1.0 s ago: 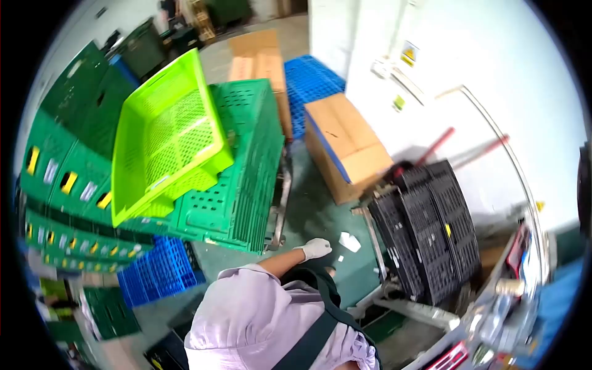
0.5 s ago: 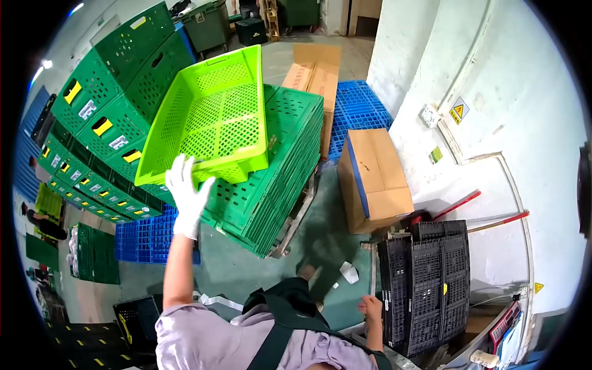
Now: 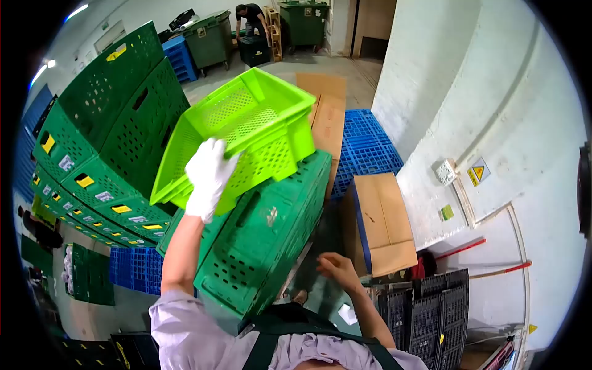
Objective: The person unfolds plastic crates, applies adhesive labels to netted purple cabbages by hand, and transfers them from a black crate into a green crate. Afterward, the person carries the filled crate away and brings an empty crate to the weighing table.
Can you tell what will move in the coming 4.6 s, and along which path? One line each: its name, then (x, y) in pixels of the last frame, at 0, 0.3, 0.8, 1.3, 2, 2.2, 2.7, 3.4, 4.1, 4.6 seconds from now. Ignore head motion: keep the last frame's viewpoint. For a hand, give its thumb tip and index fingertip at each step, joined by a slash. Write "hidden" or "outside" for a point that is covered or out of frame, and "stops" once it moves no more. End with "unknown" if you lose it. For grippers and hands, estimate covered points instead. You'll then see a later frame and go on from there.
lime green plastic basket: (239, 134) (277, 114) (307, 109) (309, 116) stops
green folding crate with yellow latches: (248, 224) (248, 224) (248, 224) (241, 217) (232, 201) (222, 209) (231, 211) (231, 216) (248, 211) (313, 275)
left hand: (236, 155)/(222, 151) (312, 117)/(305, 110) (360, 85)/(355, 86) (274, 144)/(266, 145) (179, 161)/(172, 158) (181, 172)/(176, 165) (265, 268)/(252, 244) (193, 304)/(185, 314) (180, 294)/(174, 293) (187, 335)/(174, 329)
right hand: (322, 260)/(320, 257) (318, 186)/(320, 173) (384, 195)/(383, 197) (362, 185)/(359, 186) (235, 226)/(233, 215) (231, 221)/(234, 211) (255, 203)/(262, 192) (288, 100)/(282, 88) (303, 109)/(309, 101) (432, 278)/(433, 276)

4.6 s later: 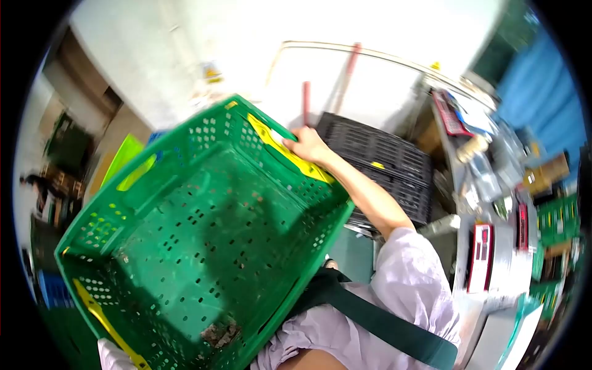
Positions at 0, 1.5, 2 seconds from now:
green folding crate with yellow latches: (204, 245) (375, 161) (375, 161)
left hand: (137, 361)/(137, 367) (472, 229)/(472, 224) (499, 231)/(487, 227)
right hand: (285, 142)/(289, 141) (467, 308)/(465, 311) (484, 292)/(478, 294)

